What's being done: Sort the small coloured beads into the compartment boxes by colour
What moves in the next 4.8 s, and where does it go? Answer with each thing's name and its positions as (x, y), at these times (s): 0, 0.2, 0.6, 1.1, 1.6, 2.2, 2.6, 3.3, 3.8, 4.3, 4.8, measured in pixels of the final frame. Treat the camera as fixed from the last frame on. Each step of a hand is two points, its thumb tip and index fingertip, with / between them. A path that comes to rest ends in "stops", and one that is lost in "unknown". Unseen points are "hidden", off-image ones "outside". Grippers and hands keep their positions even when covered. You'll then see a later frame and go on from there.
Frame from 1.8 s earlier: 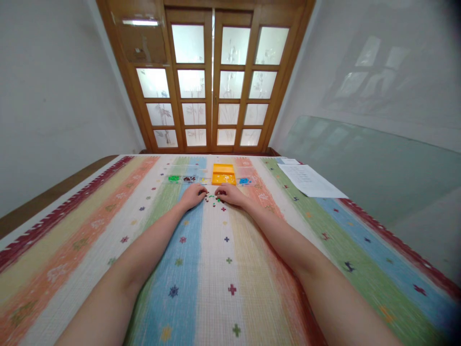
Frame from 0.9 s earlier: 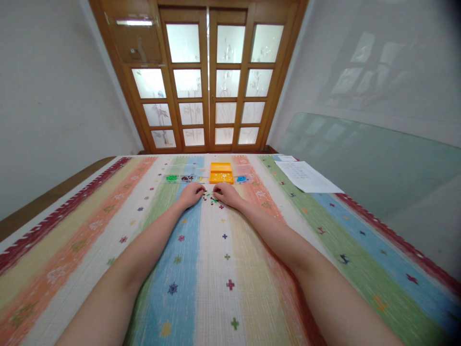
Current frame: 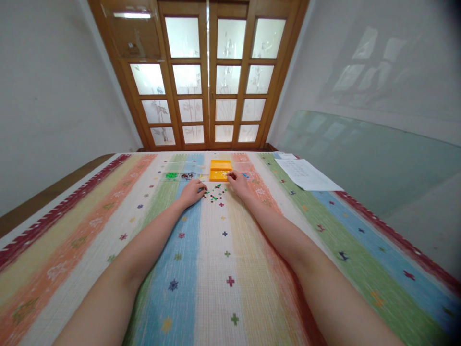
small dark red bead: hidden hidden hidden (206, 190) (202, 188) (203, 185) (191, 175) hidden hidden hidden hidden
left hand: (205, 191)/(208, 191) (204, 190)/(209, 191) (205, 192)/(208, 192) (205, 191)/(207, 192) (201, 189)/(204, 189) (203, 188)/(204, 189) (190, 178)/(193, 177) (193, 183)/(198, 181) (196, 185)/(201, 186) (199, 189)/(202, 188) (197, 186)/(199, 185)
right hand: (229, 177)/(227, 176) (229, 176)/(227, 171) (227, 180)/(223, 180) (226, 181)/(222, 181) (225, 182)/(220, 183) (224, 184)/(219, 184) (224, 185)/(219, 184) (212, 193)/(208, 194) (208, 198)/(205, 199) (218, 183)/(215, 178) (221, 184)/(219, 178)

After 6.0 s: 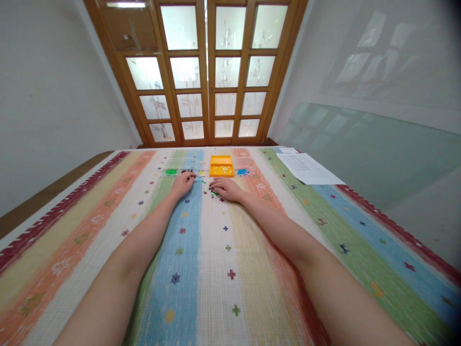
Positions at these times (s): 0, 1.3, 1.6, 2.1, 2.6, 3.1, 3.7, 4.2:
left hand: (193, 178)/(197, 177) (210, 191)/(214, 184) (210, 191)/(213, 184) (204, 185)/(208, 181) (203, 185)/(207, 181) (207, 187)/(212, 184) stops

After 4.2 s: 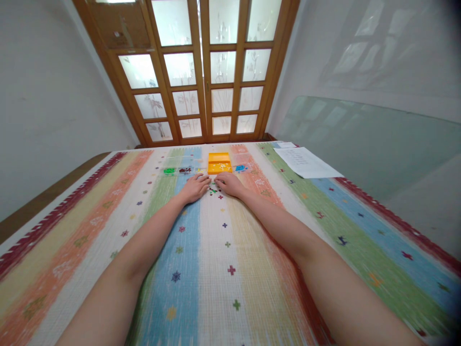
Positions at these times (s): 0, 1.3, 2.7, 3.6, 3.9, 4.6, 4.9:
small dark red bead: (209, 183) (197, 176) hidden hidden hidden hidden hidden
small green bead: hidden hidden (211, 183) (172, 169) hidden hidden hidden
left hand: (208, 186)/(212, 181) (199, 181)/(200, 176) (210, 186)/(216, 186) (176, 170)/(179, 166) (200, 180)/(204, 180) (208, 188)/(210, 191) (209, 187)/(210, 191)

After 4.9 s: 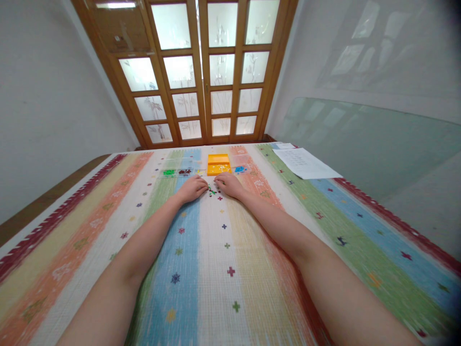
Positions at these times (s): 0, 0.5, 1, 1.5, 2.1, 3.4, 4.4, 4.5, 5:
small dark red bead: hidden hidden (210, 188) (205, 180) (186, 172) hidden hidden hidden hidden
small dark red bead: hidden hidden hidden hidden hidden hidden (202, 188) (202, 188) (195, 177)
left hand: (208, 189)/(210, 192) (208, 189)/(212, 191) (209, 190)/(215, 191) (205, 184)/(210, 182) (188, 178)/(189, 172) (194, 179)/(199, 176) (204, 190)/(203, 191) (204, 190)/(202, 191) (195, 182)/(196, 181)
right hand: (216, 182)/(214, 184) (216, 181)/(214, 184) (216, 182)/(214, 184) (220, 177)/(219, 181) (208, 188)/(204, 183) (209, 183)/(205, 182) (217, 179)/(214, 175) stops

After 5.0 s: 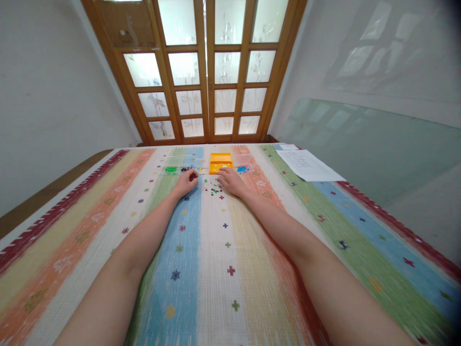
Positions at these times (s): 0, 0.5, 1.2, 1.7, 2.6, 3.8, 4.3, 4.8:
small dark red bead: (197, 175) (186, 169) hidden hidden hidden hidden hidden hidden
small dark red bead: hidden hidden hidden hidden hidden (202, 180) (185, 169) hidden
left hand: (197, 180)/(198, 179) (186, 172)/(188, 169) (188, 173)/(191, 170) (196, 178)/(200, 178) (196, 179)/(200, 179) (203, 182)/(204, 182) (185, 170)/(185, 165) (189, 172)/(192, 169)
right hand: (219, 178)/(215, 174) (219, 178)/(216, 175) (211, 186)/(207, 185) (209, 191)/(203, 191) (205, 189)/(200, 187) (221, 176)/(218, 175) (214, 181)/(211, 179) (208, 192)/(203, 192)

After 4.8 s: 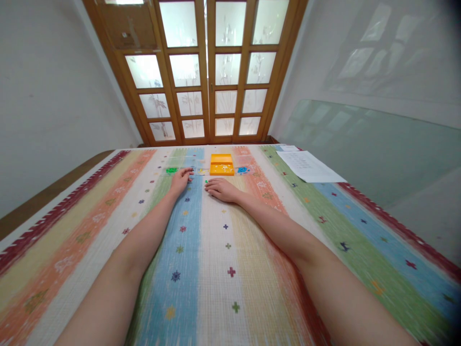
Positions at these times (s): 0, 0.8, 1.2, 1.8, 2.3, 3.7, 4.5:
small green bead: (207, 182) (207, 182) (206, 181) (193, 171) (173, 169) hidden hidden
left hand: (189, 173)/(192, 169) (204, 187)/(210, 183) (203, 185)/(209, 182) (192, 175)/(197, 170) (179, 174)/(180, 167) (208, 187)/(214, 186) (211, 187)/(216, 187)
right hand: (208, 192)/(203, 193) (223, 176)/(221, 170) (223, 177)/(221, 174) (223, 177)/(221, 175) (225, 177)/(223, 180) (217, 184)/(213, 186) (219, 180)/(218, 182)

